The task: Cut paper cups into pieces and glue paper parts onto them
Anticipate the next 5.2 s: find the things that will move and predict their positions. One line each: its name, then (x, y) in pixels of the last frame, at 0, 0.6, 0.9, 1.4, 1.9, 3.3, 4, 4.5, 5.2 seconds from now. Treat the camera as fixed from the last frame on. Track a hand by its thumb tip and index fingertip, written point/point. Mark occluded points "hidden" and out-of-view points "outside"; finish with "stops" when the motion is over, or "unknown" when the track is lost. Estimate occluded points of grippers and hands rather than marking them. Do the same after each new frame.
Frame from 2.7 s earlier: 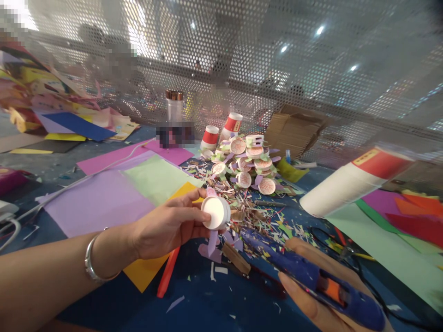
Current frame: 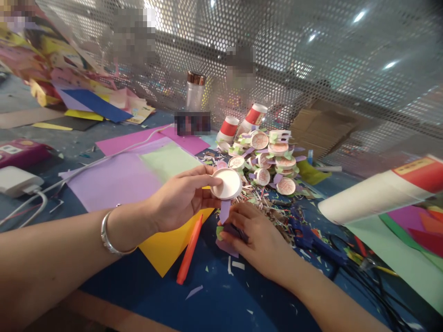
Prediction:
white paper cup base with paper tabs: (226, 184) (226, 183) (225, 183) (225, 184) (221, 190) (226, 211) (227, 212) (220, 188) (222, 191)
left hand: (223, 182)/(220, 178) (222, 180)/(217, 177) (221, 180)/(217, 176) (220, 181)/(218, 178) (217, 184)/(223, 187) (228, 201)/(230, 204) (229, 202)/(231, 205) (216, 185)/(219, 185) (217, 188)/(220, 190)
right hand: (223, 233)/(223, 233) (229, 228)/(221, 230) (225, 228)/(222, 227) (220, 237)/(221, 237) (222, 238)/(220, 242) (255, 223)/(249, 212) (249, 229)/(247, 211) (234, 232)/(229, 227) (241, 229)/(233, 226)

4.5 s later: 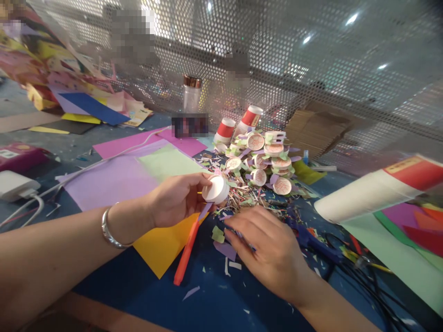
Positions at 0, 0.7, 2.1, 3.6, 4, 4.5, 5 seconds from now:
white paper cup base with paper tabs: (216, 189) (218, 192) (225, 205) (226, 214) (228, 214) (233, 219) (231, 213)
small light green paper tab: hidden hidden hidden (239, 236) (243, 236) (247, 238) (249, 227)
small light green paper tab: hidden (229, 220) (237, 207) hidden hidden (247, 216) (248, 203)
left hand: (213, 186)/(215, 186) (214, 189)/(216, 191) (221, 201)/(229, 204) (226, 204)/(228, 197) (229, 205)/(232, 199) (228, 208)/(235, 204) (231, 213)/(232, 199)
right hand: (231, 233)/(226, 227) (237, 229)/(229, 226) (241, 226)/(237, 212) (233, 244)/(243, 212) (235, 244)/(246, 211) (256, 215)/(247, 220) (251, 213)/(246, 223)

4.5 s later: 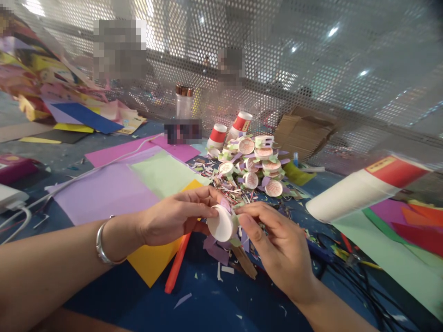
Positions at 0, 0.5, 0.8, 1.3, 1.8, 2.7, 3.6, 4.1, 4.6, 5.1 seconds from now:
white paper cup base with paper tabs: (222, 223) (220, 217) (218, 213) (218, 211) (222, 212) (217, 213) (218, 216) (216, 207) (213, 217) (218, 213)
small light green paper tab: (235, 241) (237, 230) (237, 228) (238, 226) hidden hidden hidden hidden hidden hidden
small light green paper tab: (235, 219) (236, 207) (231, 202) (233, 202) hidden hidden hidden hidden hidden hidden
left hand: (218, 213)/(224, 208) (220, 217)/(221, 203) (218, 215)/(220, 202) (219, 211)/(219, 201) (221, 213)/(223, 205) (222, 210)/(226, 193) (220, 216)/(218, 192) (218, 203)/(212, 184) (221, 211)/(215, 178) (221, 214)/(216, 211)
right hand: (244, 218)/(235, 223) (238, 216)/(236, 226) (232, 224)/(232, 228) (244, 212)/(239, 220) (233, 224)/(229, 225) (245, 211)/(237, 219) (234, 218)/(231, 220) (233, 217)/(231, 226) (232, 214)/(225, 221) (235, 214)/(229, 219)

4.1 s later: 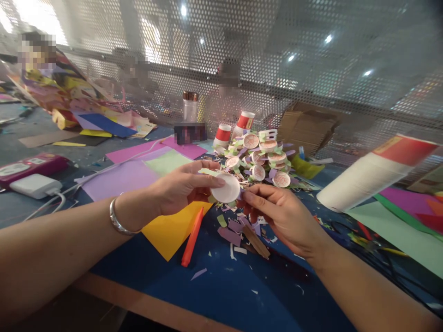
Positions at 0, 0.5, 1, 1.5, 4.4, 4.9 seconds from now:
white paper cup base with paper tabs: (226, 187) (224, 196) (229, 191) (225, 183) (225, 206) (224, 206)
left hand: (227, 181)/(221, 168) (231, 188)/(223, 164) (231, 190)/(227, 190) (229, 184)/(221, 180) (224, 198)/(230, 191) (224, 198)/(230, 191)
right hand: (242, 193)/(241, 204) (241, 190)/(235, 201) (245, 190)/(239, 198) (307, 210)/(309, 212) unknown

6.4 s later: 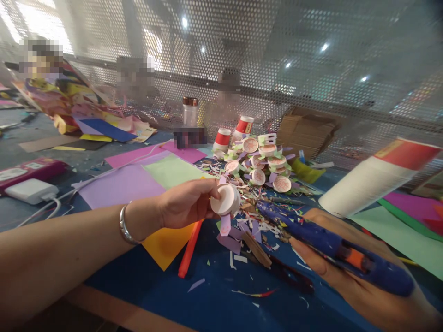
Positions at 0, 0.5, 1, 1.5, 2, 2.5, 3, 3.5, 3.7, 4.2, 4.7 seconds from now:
white paper cup base with paper tabs: (225, 199) (224, 199) (225, 200) (224, 199) (225, 199) (228, 192) (218, 176) (213, 176) (212, 179) (214, 186) (216, 188)
blue hot glue gun: (328, 244) (322, 248) (320, 251) (318, 250) (319, 252) (320, 237) (317, 222) (313, 212) (307, 217) (303, 225) (310, 231)
left hand: (221, 197)/(225, 198) (221, 198)/(225, 199) (223, 198)/(227, 200) (222, 198)/(221, 195) (224, 197)/(221, 195) (228, 192)/(221, 186) (216, 174)/(214, 173) (210, 171)/(212, 177) (212, 173)/(214, 178) (216, 179)/(215, 188) (216, 180)/(217, 185)
right hand: (301, 252)/(299, 229) (301, 255)/(294, 229) (300, 251)/(292, 242) (300, 262)/(296, 231) (301, 261)/(294, 232) (299, 248)/(295, 227) (298, 226)/(300, 225) (315, 217)/(315, 213) (314, 221)/(309, 215) (304, 226)/(301, 211) (227, 228)/(225, 224)

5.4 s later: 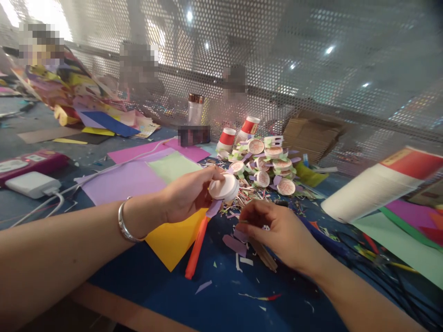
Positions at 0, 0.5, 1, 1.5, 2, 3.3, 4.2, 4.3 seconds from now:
white paper cup base with paper tabs: (224, 187) (226, 189) (231, 217) (229, 231) (227, 206) (232, 217) (222, 190) (222, 190)
left hand: (223, 178)/(226, 183) (226, 182)/(227, 189) (239, 203)/(241, 206) (246, 222)/(243, 225) (235, 195)/(236, 195) (242, 204)/(245, 206) (221, 185)/(222, 189) (221, 185)/(223, 190)
right hand: (238, 223)/(242, 224) (241, 226)/(239, 217) (237, 222)/(242, 194) (236, 234)/(234, 201) (246, 212)/(248, 203) (250, 219)/(251, 206) (237, 223)/(238, 223) (233, 227)/(236, 225)

